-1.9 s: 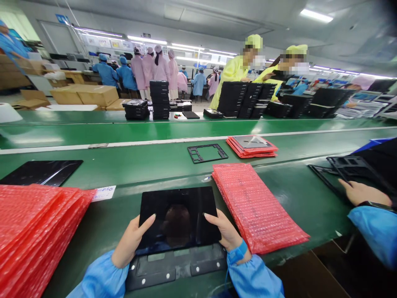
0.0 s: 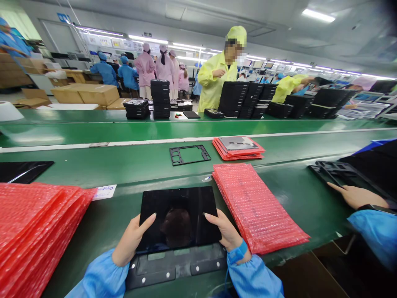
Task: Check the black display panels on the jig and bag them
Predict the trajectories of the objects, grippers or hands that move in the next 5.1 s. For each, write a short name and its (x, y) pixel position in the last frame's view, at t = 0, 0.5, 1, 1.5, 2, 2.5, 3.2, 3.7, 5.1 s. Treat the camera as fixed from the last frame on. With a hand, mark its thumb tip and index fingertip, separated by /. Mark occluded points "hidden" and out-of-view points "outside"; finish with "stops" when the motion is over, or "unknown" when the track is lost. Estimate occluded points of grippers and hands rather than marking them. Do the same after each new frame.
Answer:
black glossy display panel: (179, 218) (179, 218) (179, 218) (179, 218) (178, 213) (183, 208) (205, 184) (211, 182) (179, 232)
black plastic tablet frame: (190, 155) (190, 155) (190, 155) (190, 155) (171, 156) (166, 160) (167, 222) (173, 236) hidden
left hand: (155, 214)/(160, 210) (155, 214)/(160, 209) (155, 214)/(160, 210) (154, 211)/(160, 210) (164, 161)/(157, 158) (149, 155)/(146, 156) (133, 221)/(135, 204) (147, 228)/(146, 217) (148, 232)/(147, 217)
right hand: (205, 215)/(200, 207) (205, 214)/(200, 204) (205, 215)/(200, 205) (206, 212)/(200, 204) (212, 210)/(207, 202) (214, 209)/(210, 198) (221, 223)/(227, 204) (232, 213)/(228, 203) (204, 231)/(213, 209)

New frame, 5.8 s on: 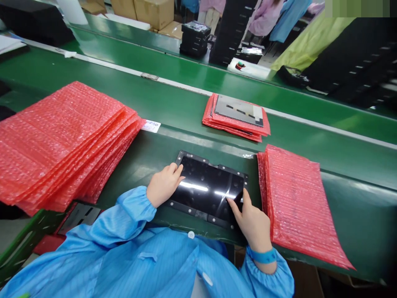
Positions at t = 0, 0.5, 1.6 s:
left hand: (183, 177)/(181, 166) (181, 187)/(184, 166) (184, 171)/(186, 166)
right hand: (231, 199)/(245, 188) (227, 205)/(237, 185) (243, 183)/(243, 173)

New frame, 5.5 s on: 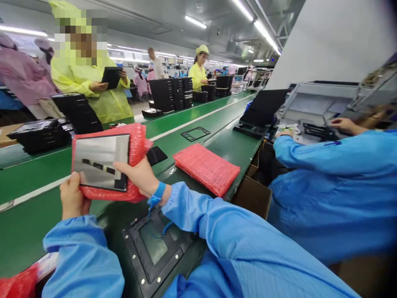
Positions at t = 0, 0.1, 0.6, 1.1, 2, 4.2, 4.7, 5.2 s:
stack of red bubble-wrap bags: (110, 166) (137, 164) (206, 167) (212, 166) stops
black glossy display panel with silver back: (101, 162) (131, 159) (206, 157) (213, 158) stops
left hand: (82, 173)/(86, 178) (107, 166)/(109, 170) (185, 149)/(180, 151) (196, 148)/(189, 144) (242, 185)/(238, 191) unknown

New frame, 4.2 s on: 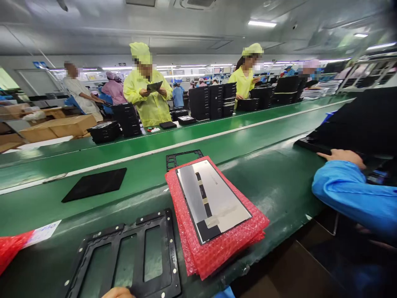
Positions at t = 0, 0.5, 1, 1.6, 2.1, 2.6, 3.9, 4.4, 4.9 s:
black glossy display panel with silver back: (212, 198) (212, 198) (212, 198) (202, 193) (158, 230) (93, 238) (111, 247) (149, 192) (160, 181)
black plastic tablet frame: (184, 159) (184, 159) (184, 159) (184, 159) (184, 159) (184, 159) (164, 178) (158, 225) (165, 257)

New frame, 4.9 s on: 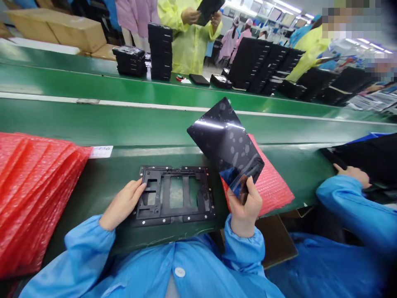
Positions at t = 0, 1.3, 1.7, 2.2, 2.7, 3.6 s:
black glossy display panel with silver back: (226, 146) (182, 192) (182, 192) (182, 194) (175, 195) (173, 193)
left hand: (147, 184)/(147, 179) (149, 189)/(148, 179) (149, 190)/(146, 177) (149, 191)/(146, 181) (148, 189)/(147, 179) (154, 198)/(143, 177)
right hand: (234, 184)/(244, 172) (199, 194)/(210, 178) (199, 195)/(211, 180) (199, 194)/(209, 180) (198, 193)/(199, 179) (172, 183)/(172, 172)

